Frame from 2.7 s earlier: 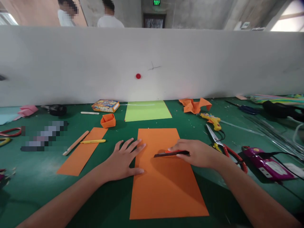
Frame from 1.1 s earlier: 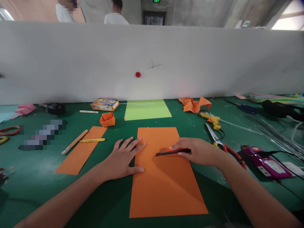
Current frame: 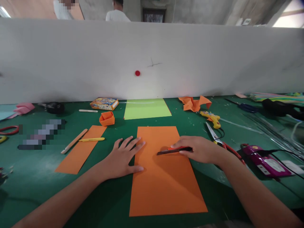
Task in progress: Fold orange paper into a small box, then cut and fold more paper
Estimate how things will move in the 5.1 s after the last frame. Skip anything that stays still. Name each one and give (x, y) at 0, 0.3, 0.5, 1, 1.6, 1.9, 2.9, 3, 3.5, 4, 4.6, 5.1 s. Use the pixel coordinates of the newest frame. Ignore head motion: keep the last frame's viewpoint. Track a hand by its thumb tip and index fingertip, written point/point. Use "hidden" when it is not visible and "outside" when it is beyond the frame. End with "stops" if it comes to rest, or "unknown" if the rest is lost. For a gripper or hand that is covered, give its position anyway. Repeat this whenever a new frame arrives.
orange paper sheet: (163, 168) (163, 168) (163, 168) (163, 168) (163, 168) (163, 168) (163, 168) (163, 168) (163, 168) (163, 168) (151, 164) (144, 162)
orange and black utility knife: (175, 150) (176, 150) (176, 150) (177, 150) (179, 150) (180, 149) (185, 149) (185, 149) (188, 148) (188, 148) (178, 147) (171, 148)
right hand: (180, 151)/(171, 150) (181, 151)/(172, 149) (181, 151)/(172, 149) (182, 151)/(173, 149) (184, 151)/(174, 149) (186, 151)/(175, 148) (191, 150)/(179, 149) (192, 150)/(180, 148) (194, 150)/(182, 147) (194, 150)/(182, 147) (183, 150)/(172, 145) (177, 150)/(165, 145)

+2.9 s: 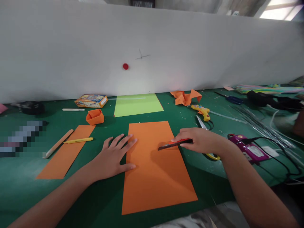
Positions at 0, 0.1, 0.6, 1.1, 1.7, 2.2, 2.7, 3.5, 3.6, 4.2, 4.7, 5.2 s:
orange paper sheet: (154, 164) (154, 164) (154, 164) (154, 164) (143, 162) (136, 160) stops
orange and black utility knife: (176, 144) (176, 144) (179, 143) (179, 143) (170, 143) (163, 144) (163, 144) (164, 144) (165, 143) (166, 143) (168, 142) (170, 142)
left hand: (134, 164)/(136, 140) (134, 164)/(136, 140) (134, 164)/(136, 140) (134, 164)/(136, 140) (125, 162)/(127, 137) (118, 159)/(121, 137) (136, 159)/(139, 140) stops
right hand: (182, 144)/(171, 144) (183, 144)/(171, 144) (185, 144)/(174, 142) (185, 144)/(173, 142) (175, 144)/(163, 141) (169, 145)/(157, 141) (167, 145)/(157, 141) (169, 144)/(159, 141) (169, 144)/(159, 141) (171, 143)/(161, 140) (173, 142)/(162, 140) (174, 142)/(164, 140)

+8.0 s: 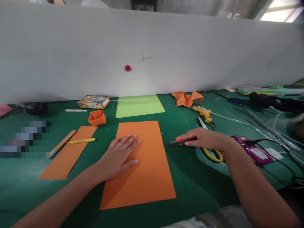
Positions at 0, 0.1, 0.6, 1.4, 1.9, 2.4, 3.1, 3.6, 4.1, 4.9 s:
orange paper sheet: (139, 162) (139, 162) (139, 162) (139, 162) (139, 164) (139, 162) (139, 163) (134, 147) (143, 144) (137, 173)
orange and black utility knife: (182, 141) (183, 141) (183, 124) (179, 130) (178, 129) (174, 132) (175, 133) hidden hidden (176, 128)
left hand: (137, 160)/(140, 141) (137, 160)/(140, 141) (138, 160)/(140, 141) (137, 160)/(140, 141) (137, 162)/(142, 144) outside/(163, 182) (133, 206)/(132, 208) (96, 131)/(93, 131) (110, 133)/(107, 134) (133, 159)/(138, 141)
right hand: (186, 144)/(176, 140) (186, 144)/(176, 139) (187, 129)/(182, 114) (186, 133)/(173, 123) (183, 131)/(173, 122) (174, 134)/(168, 127) (174, 135)/(167, 128) (178, 129)/(167, 128) (179, 123)/(168, 123) (150, 163)/(145, 140)

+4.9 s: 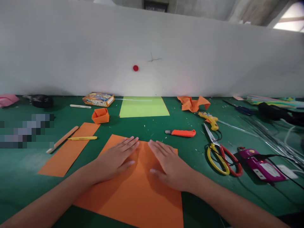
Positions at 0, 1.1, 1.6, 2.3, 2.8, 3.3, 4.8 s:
orange paper sheet: (138, 177) (137, 177) (137, 178) (137, 178) (140, 176) (139, 177) (164, 180)

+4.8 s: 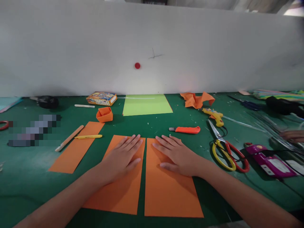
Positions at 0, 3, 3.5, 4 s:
orange paper sheet: (169, 176) (181, 156) (130, 156) (76, 153)
yellow pen-shaped tool: (89, 137) (76, 109) hidden hidden
wooden stick with white tip: (70, 138) (84, 109) hidden hidden
left hand: (140, 158)/(143, 140) (87, 109)/(84, 112) unknown
right hand: (160, 166)/(153, 144) (162, 165)/(157, 146) (127, 178)/(104, 175) (83, 160)/(55, 175)

